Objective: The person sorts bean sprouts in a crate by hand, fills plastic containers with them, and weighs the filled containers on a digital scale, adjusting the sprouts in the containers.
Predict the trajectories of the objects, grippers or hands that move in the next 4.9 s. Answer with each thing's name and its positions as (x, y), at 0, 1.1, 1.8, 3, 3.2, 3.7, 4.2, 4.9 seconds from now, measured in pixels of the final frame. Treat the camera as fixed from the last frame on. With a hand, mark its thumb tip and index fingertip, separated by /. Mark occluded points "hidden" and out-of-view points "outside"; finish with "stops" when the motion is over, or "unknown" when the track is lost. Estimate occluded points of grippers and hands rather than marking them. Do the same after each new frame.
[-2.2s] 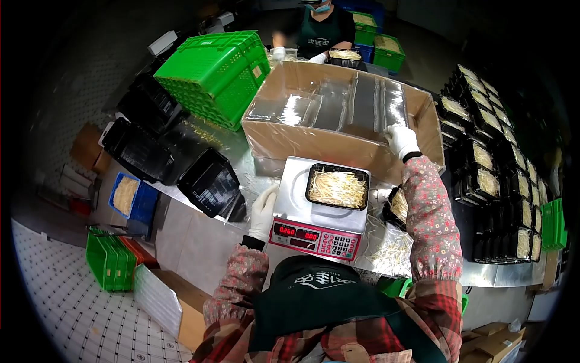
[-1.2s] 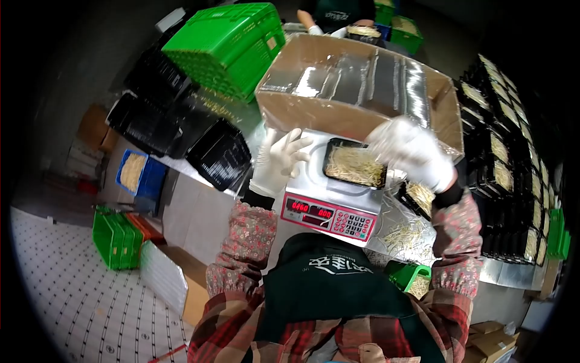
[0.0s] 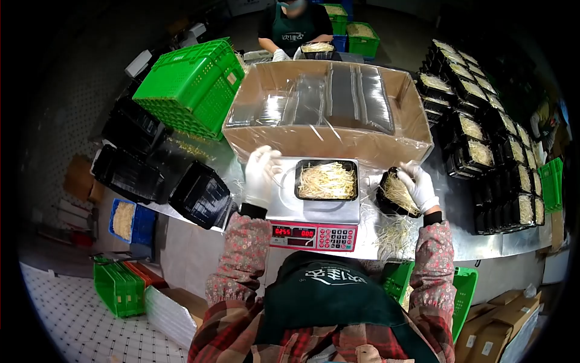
black plastic container of bean sprouts: (326, 181) (327, 184) (327, 181) (431, 161) (474, 130) (479, 155) stops
clear plastic lid: (295, 156) (327, 182) (327, 179) (432, 160) (475, 129) (480, 154) stops
left hand: (264, 155)/(267, 148) (301, 172)/(303, 168) (300, 196)/(300, 196) (321, 194)/(324, 196) (310, 193)/(312, 194) (295, 201)/(299, 200) (357, 202)/(359, 189) (415, 273)/(423, 265)
right hand: (400, 175)/(402, 164) (347, 164)/(350, 166) (353, 193)/(358, 193) (449, 167)/(449, 167) (480, 138)/(484, 142) (484, 129)/(480, 131) (479, 259)/(480, 255) (404, 316)/(413, 327)

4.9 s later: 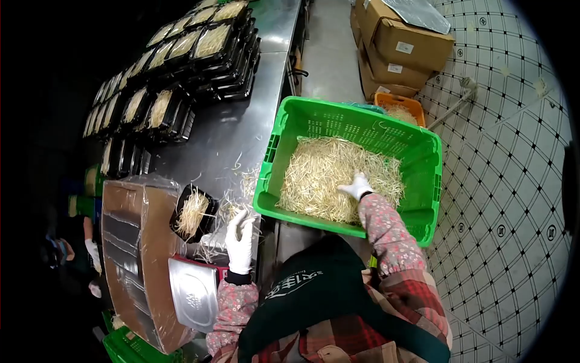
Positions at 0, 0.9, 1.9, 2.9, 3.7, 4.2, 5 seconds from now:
handful of bean sprouts: hidden hidden hidden hidden hidden (343, 174) (332, 163)
left hand: (251, 225)/(244, 212) (310, 170)/(293, 168) (318, 179)/(312, 181) (325, 177)/(328, 148) (329, 187)/(338, 161) (334, 176)/(330, 170) (298, 171)/(294, 160)
right hand: (339, 188)/(358, 169) (327, 169)/(330, 159) (339, 167)/(348, 165) (346, 176)/(347, 146) (340, 181)/(339, 148) (356, 181)/(352, 174) (324, 178)/(334, 150)

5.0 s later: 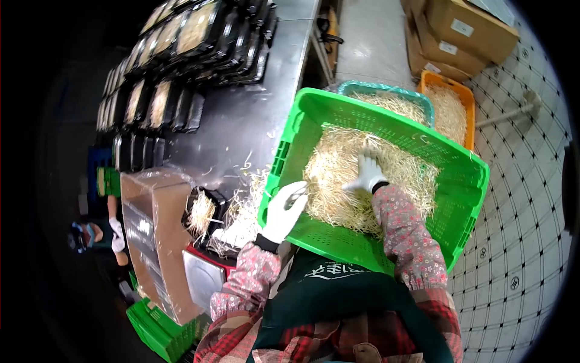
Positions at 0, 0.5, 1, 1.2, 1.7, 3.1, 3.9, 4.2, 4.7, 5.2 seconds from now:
black plastic container of bean sprouts: (202, 213) (202, 213) (192, 223) (189, 251) (191, 289) stops
handful of bean sprouts: (357, 169) (343, 195) (350, 181) (282, 194) (186, 295) hidden hidden hidden hidden hidden
left hand: (305, 199)/(302, 183) (191, 239)/(186, 240) (188, 245)/(184, 241) (193, 275)/(190, 270) (189, 302)/(182, 300) (192, 289)/(181, 285) (192, 288)/(182, 284) (193, 290)/(182, 286) (189, 294)/(177, 292) (188, 311)/(179, 307)
right hand: (345, 187)/(362, 152) (346, 211)/(350, 175) (349, 198)/(353, 176) (289, 213)/(283, 186) (192, 293)/(175, 288) (172, 256)/(173, 253) (190, 273)/(188, 270) (173, 259)/(172, 255) (190, 291)/(180, 278) (172, 249)/(172, 244)

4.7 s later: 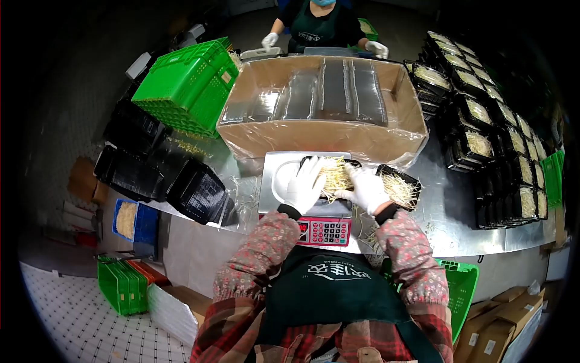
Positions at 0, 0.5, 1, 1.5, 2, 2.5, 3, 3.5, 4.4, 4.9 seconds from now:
clear plastic lid: hidden hidden hidden hidden hidden hidden (369, 95) (348, 114) (324, 159) (298, 141)
left hand: (321, 178)/(320, 159) (296, 175)/(294, 158) (316, 186)/(318, 169) (318, 182)/(317, 166) (329, 191)/(323, 161) (335, 184)/(333, 167) (332, 177)/(328, 163) (258, 133)/(293, 136) (293, 150)/(303, 152) (254, 155)/(264, 144)
right hand: (340, 189)/(349, 171) (399, 177)/(400, 174) (310, 199)/(316, 169) (344, 184)/(340, 176) (377, 176)/(382, 159) (324, 177)/(338, 163) (372, 123)/(372, 119) (389, 112)/(385, 104) (356, 169)/(355, 156) (396, 174)/(401, 163)

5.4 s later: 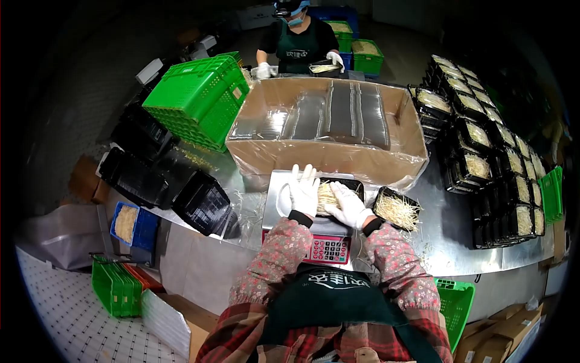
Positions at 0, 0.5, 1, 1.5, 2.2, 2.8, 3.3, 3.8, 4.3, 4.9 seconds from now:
black plastic container of bean sprouts: (333, 197) (333, 197) (333, 200) (333, 201) (332, 197) (329, 199) (396, 235) (488, 159) stops
clear plastic lid: (324, 168) (321, 153) (333, 196) (332, 198) (333, 196) (329, 196) (398, 232) (489, 157) stops
left hand: (289, 172)/(296, 163) (289, 164)/(286, 146) (310, 182)/(306, 176) (309, 182)/(310, 180) (308, 209)/(305, 209) (326, 211)/(334, 219) (322, 184)/(307, 165) (367, 217)/(370, 206) (309, 208)/(307, 196) (394, 263)/(413, 245)
right hand: (328, 207)/(333, 184) (356, 151)/(355, 132) (359, 181)/(361, 175) (355, 185)/(356, 185) (357, 209)/(363, 210) (321, 182)/(323, 171) (416, 231)/(414, 229) (492, 166)/(494, 171) (484, 189)/(480, 191) (429, 351)/(433, 352)

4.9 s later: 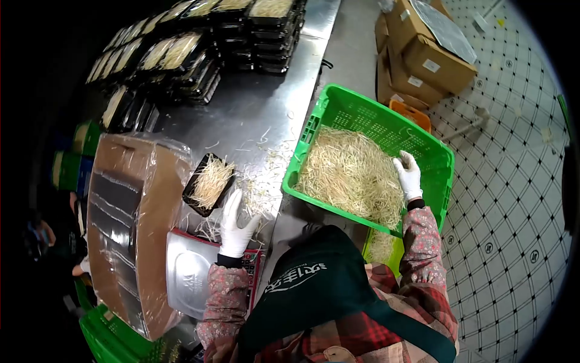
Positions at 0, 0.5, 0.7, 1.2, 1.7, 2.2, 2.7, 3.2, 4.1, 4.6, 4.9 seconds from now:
black plastic container of bean sprouts: (208, 184) (208, 184) (214, 178) (209, 184) (177, 281) (174, 323) (174, 323) (175, 308) (170, 313) (176, 312) (179, 330)
handful of bean sprouts: hidden (344, 170) (351, 161) (361, 153) (179, 267) hidden hidden hidden hidden hidden hidden
left hand: (258, 216)/(240, 192) (288, 175)/(279, 157) (211, 193)/(196, 191) (204, 213)/(196, 206) (189, 286)/(176, 278) (187, 292)/(170, 289) (176, 313)/(160, 311) (192, 282)/(172, 280) (197, 279)/(168, 275) (199, 282)/(176, 283) (200, 306)/(179, 310)
right hand: (394, 160)/(399, 152) (335, 196)/(344, 167) (351, 173)/(353, 160) (360, 162)/(363, 152) (187, 252)/(181, 252) (194, 290)/(176, 286) (161, 264)/(140, 246) (195, 259)/(186, 253) (182, 286)/(161, 268) (151, 282)/(149, 272) (173, 267)/(160, 266)

